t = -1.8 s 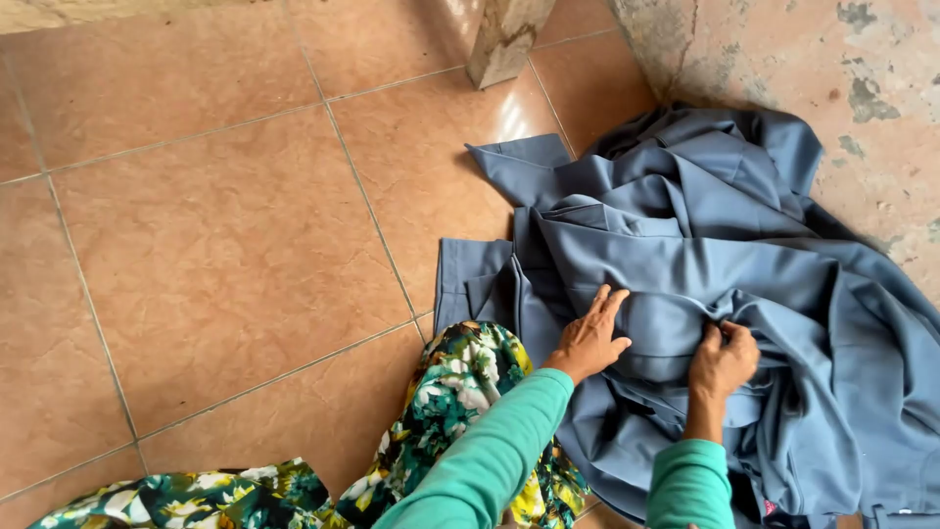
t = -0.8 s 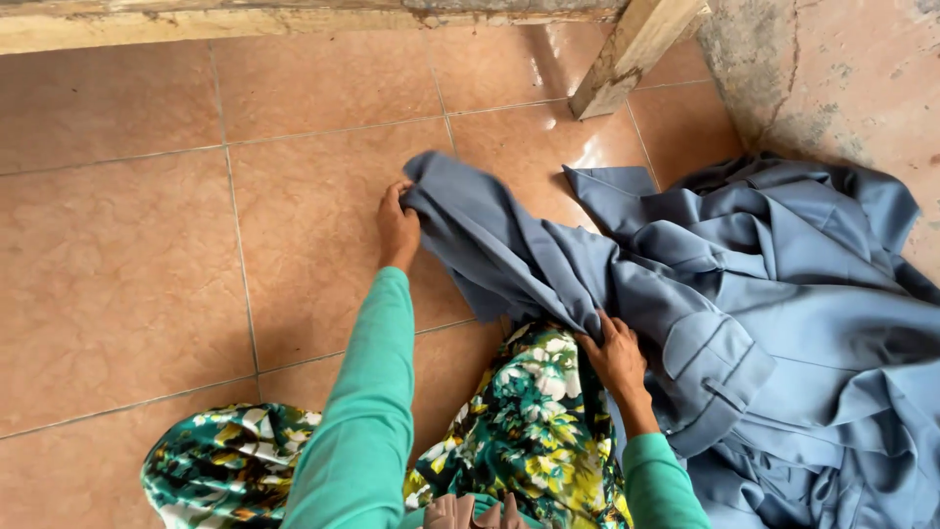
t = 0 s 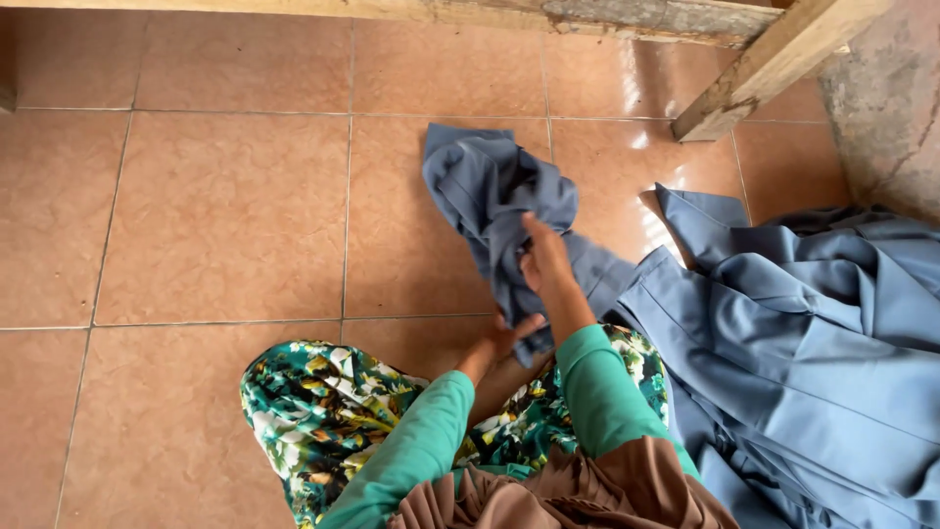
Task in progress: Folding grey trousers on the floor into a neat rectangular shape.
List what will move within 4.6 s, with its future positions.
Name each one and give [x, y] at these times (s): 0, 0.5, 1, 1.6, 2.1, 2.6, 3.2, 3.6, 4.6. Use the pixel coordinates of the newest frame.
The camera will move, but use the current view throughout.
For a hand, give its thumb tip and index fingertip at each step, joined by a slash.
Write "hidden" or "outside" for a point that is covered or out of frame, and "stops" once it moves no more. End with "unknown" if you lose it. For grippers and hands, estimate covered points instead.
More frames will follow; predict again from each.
grey-blue trousers: [514, 228] [485, 254] [482, 242] [500, 274] [524, 235] [444, 266] [413, 277] [330, 289] [301, 257]
left hand: [550, 318]/[522, 305] [412, 311]/[401, 316] [435, 361]/[422, 330] [401, 298]/[408, 288] [410, 195]/[410, 190] [303, 312]/[297, 299] [351, 292]/[361, 312] [207, 324]/[220, 329] [274, 240]/[298, 256]
right hand: [534, 219]/[534, 224] [558, 324]/[542, 284] [476, 294]/[436, 273] [565, 278]/[556, 268] [596, 262]/[591, 237] [452, 320]/[448, 313] [462, 320]/[458, 311] [455, 330]/[447, 313] [494, 277]/[489, 275]

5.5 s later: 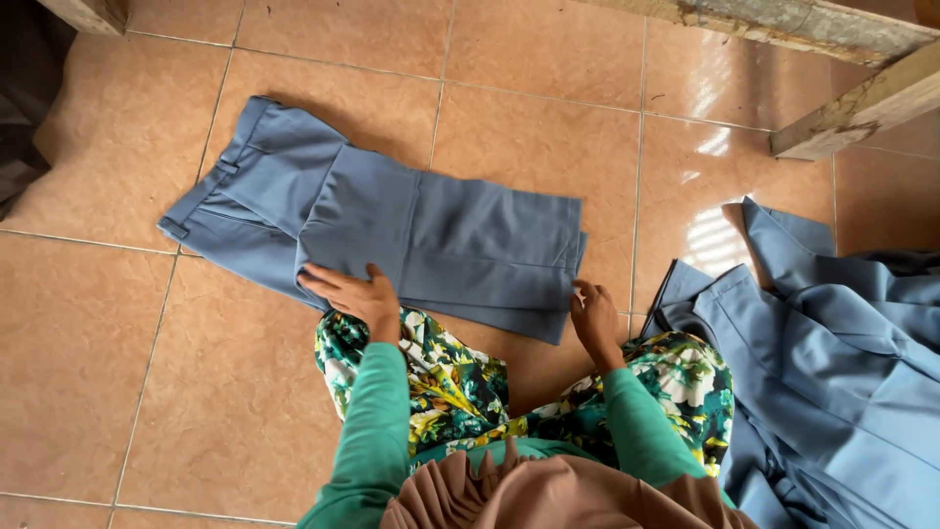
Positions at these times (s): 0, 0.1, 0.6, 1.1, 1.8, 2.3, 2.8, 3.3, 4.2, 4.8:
grey-blue trousers: [374, 228] [380, 224] [379, 231] [379, 228] [393, 238] [407, 220] [398, 216] [397, 220] [401, 229] [415, 243]
left hand: [369, 269]/[306, 266] [404, 271]/[370, 244] [420, 309]/[421, 290] [409, 298]/[413, 294] [450, 316]/[455, 316] [528, 275]/[536, 253] [456, 226]/[442, 195] [475, 212]/[466, 185] [478, 280]/[467, 251] [472, 283]/[460, 260]
right hand: [574, 298]/[574, 285] [561, 292]/[577, 275] [572, 280]/[586, 262] [562, 330]/[576, 314] [600, 303]/[613, 300] [540, 266]/[546, 239] [588, 260]/[609, 239] [575, 238]/[582, 215] [601, 277]/[634, 259] [598, 288]/[621, 286]

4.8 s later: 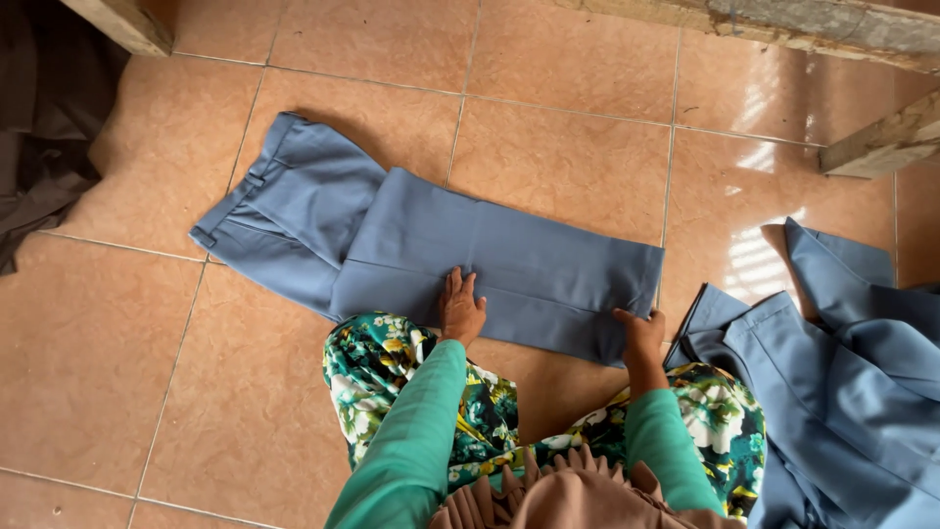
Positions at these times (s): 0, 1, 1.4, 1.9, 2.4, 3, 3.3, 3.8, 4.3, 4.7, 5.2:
grey-blue trousers: [426, 257] [527, 263] [461, 238] [450, 247] [462, 248] [461, 247] [465, 245] [467, 246] [466, 248] [469, 252] [475, 255]
left hand: [483, 300]/[472, 276] [646, 324]/[639, 309] [464, 261]/[480, 261] [470, 273]/[465, 255] [475, 282]/[469, 261] [550, 308]/[554, 279] [516, 273]/[504, 244] [505, 246]/[500, 219] [515, 295]/[509, 263] [548, 339]/[544, 307] [508, 328]/[490, 295]
right hand: [616, 310]/[642, 308] [738, 305]/[758, 282] [526, 272]/[548, 235] [619, 316]/[636, 297] [636, 314]/[657, 291] [568, 301]/[579, 275] [613, 294]/[638, 277] [622, 270]/[643, 250] [600, 311]/[618, 286] [556, 333]/[567, 303] [628, 330]/[657, 319]

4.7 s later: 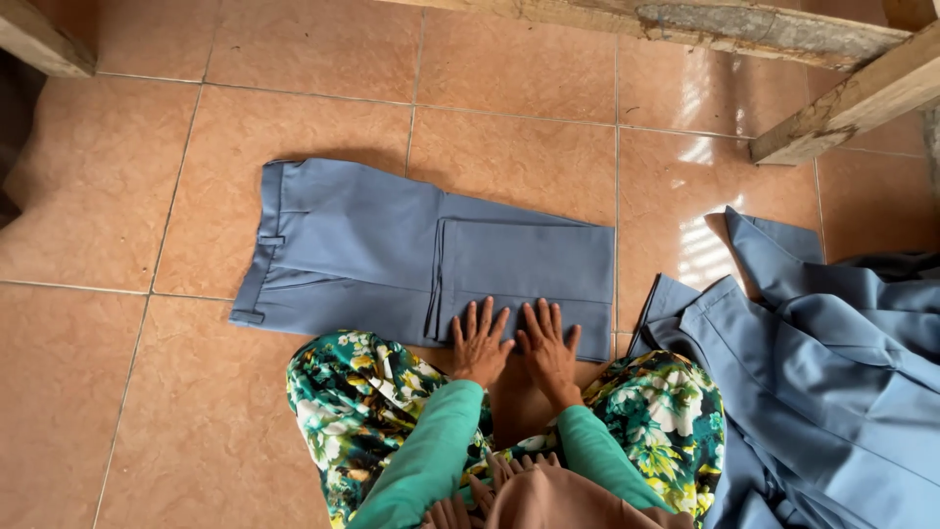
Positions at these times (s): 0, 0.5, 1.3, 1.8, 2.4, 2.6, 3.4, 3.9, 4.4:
grey-blue trousers: [426, 262] [434, 265] [546, 262] [487, 255] [468, 256] [465, 255] [469, 273] [484, 250] [500, 258]
left hand: [511, 342]/[505, 310] [472, 335]/[452, 304] [583, 333]/[567, 309] [418, 256]/[421, 277] [380, 287]/[371, 275] [394, 288]/[359, 281] [427, 322]/[425, 317] [516, 266]/[518, 241] [491, 309]/[510, 356]
right hand: [518, 334]/[526, 304] [588, 326]/[614, 313] [683, 297]/[694, 275] [465, 309]/[467, 276] [505, 343]/[507, 312] [506, 347]/[508, 314] [534, 356]/[532, 308] [529, 329]/[522, 327] [539, 333]/[554, 307]

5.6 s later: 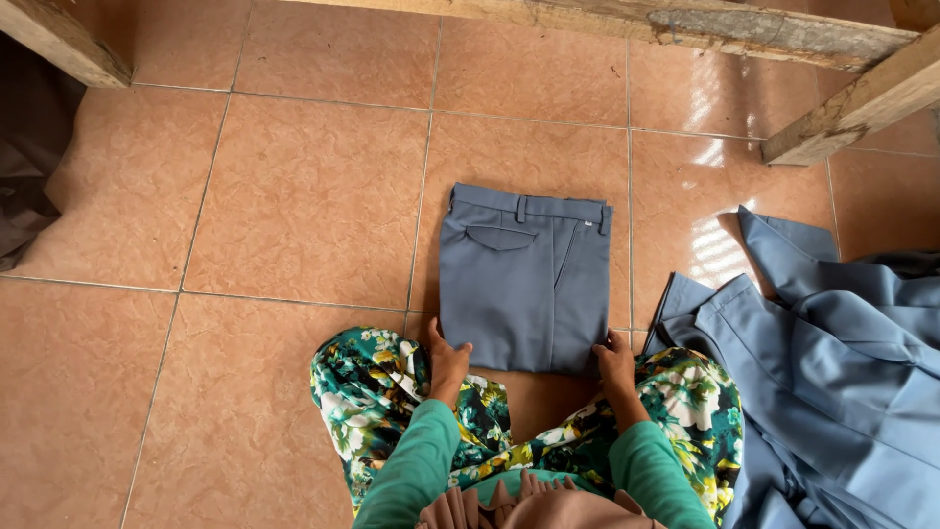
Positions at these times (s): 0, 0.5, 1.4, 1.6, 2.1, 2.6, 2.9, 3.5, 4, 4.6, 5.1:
grey-blue trousers: [524, 282] [525, 277] [525, 276] [523, 279] [523, 280] [529, 274] [525, 267] [525, 274] [519, 277] [521, 291] [507, 298]
left hand: [471, 346]/[436, 321] [531, 334]/[528, 301] [455, 257]/[447, 229] [450, 224]/[435, 212] [447, 220]/[438, 225] [456, 216]/[437, 197] [543, 293]/[546, 261] [525, 318]/[517, 287] [501, 326]/[486, 295] [525, 381]/[521, 386] [507, 344]/[484, 341]
right hand: [594, 345]/[605, 326] [556, 311]/[570, 287] [560, 309]/[571, 283] [560, 307]/[570, 280] [602, 244]/[607, 244] [607, 237]/[620, 229] [550, 268]/[566, 243] [531, 305]/[547, 276] [544, 326]/[560, 298] [572, 356]/[611, 331] [568, 335]/[566, 342]

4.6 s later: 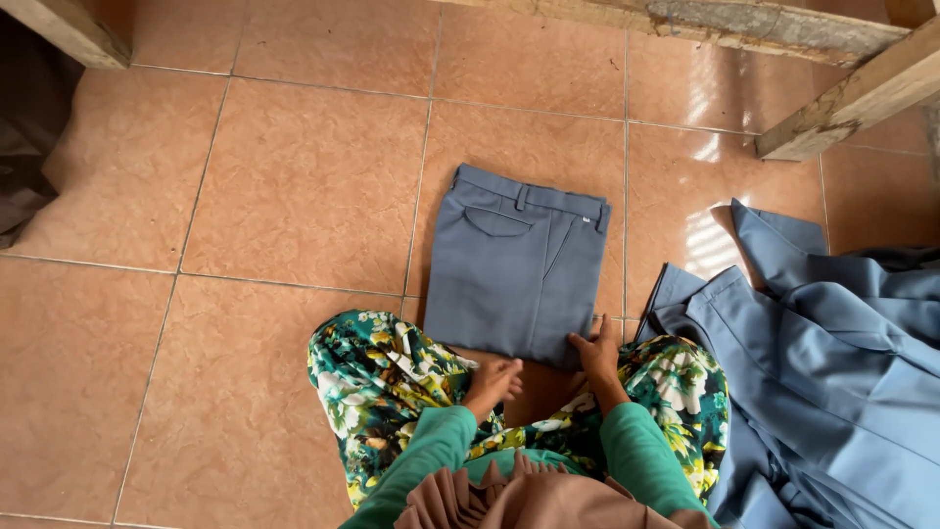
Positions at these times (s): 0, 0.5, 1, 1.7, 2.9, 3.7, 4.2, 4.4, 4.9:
grey-blue trousers: [517, 269] [502, 274] [440, 252] [219, 362] [193, 328] [193, 328] hidden hidden hidden
grey-blue trousers: [825, 394] [825, 394] [825, 394] [825, 394] [825, 394] [825, 394] [825, 394] [899, 453] [870, 481]
left hand: [520, 358]/[516, 364] [503, 319]/[480, 318] [398, 268]/[390, 268] [233, 458]/[219, 456] [283, 282]/[254, 268] [534, 269]/[524, 253] [705, 346]/[705, 329] [733, 377]/[737, 362] [736, 378]/[718, 342]
right hand: [566, 334]/[605, 311] [562, 312]/[560, 320] [537, 224]/[541, 236] [303, 305]/[301, 281] [351, 265]/[360, 235] [569, 281]/[589, 266] [763, 398]/[815, 378] [831, 443]/[855, 433] [747, 309]/[762, 295]

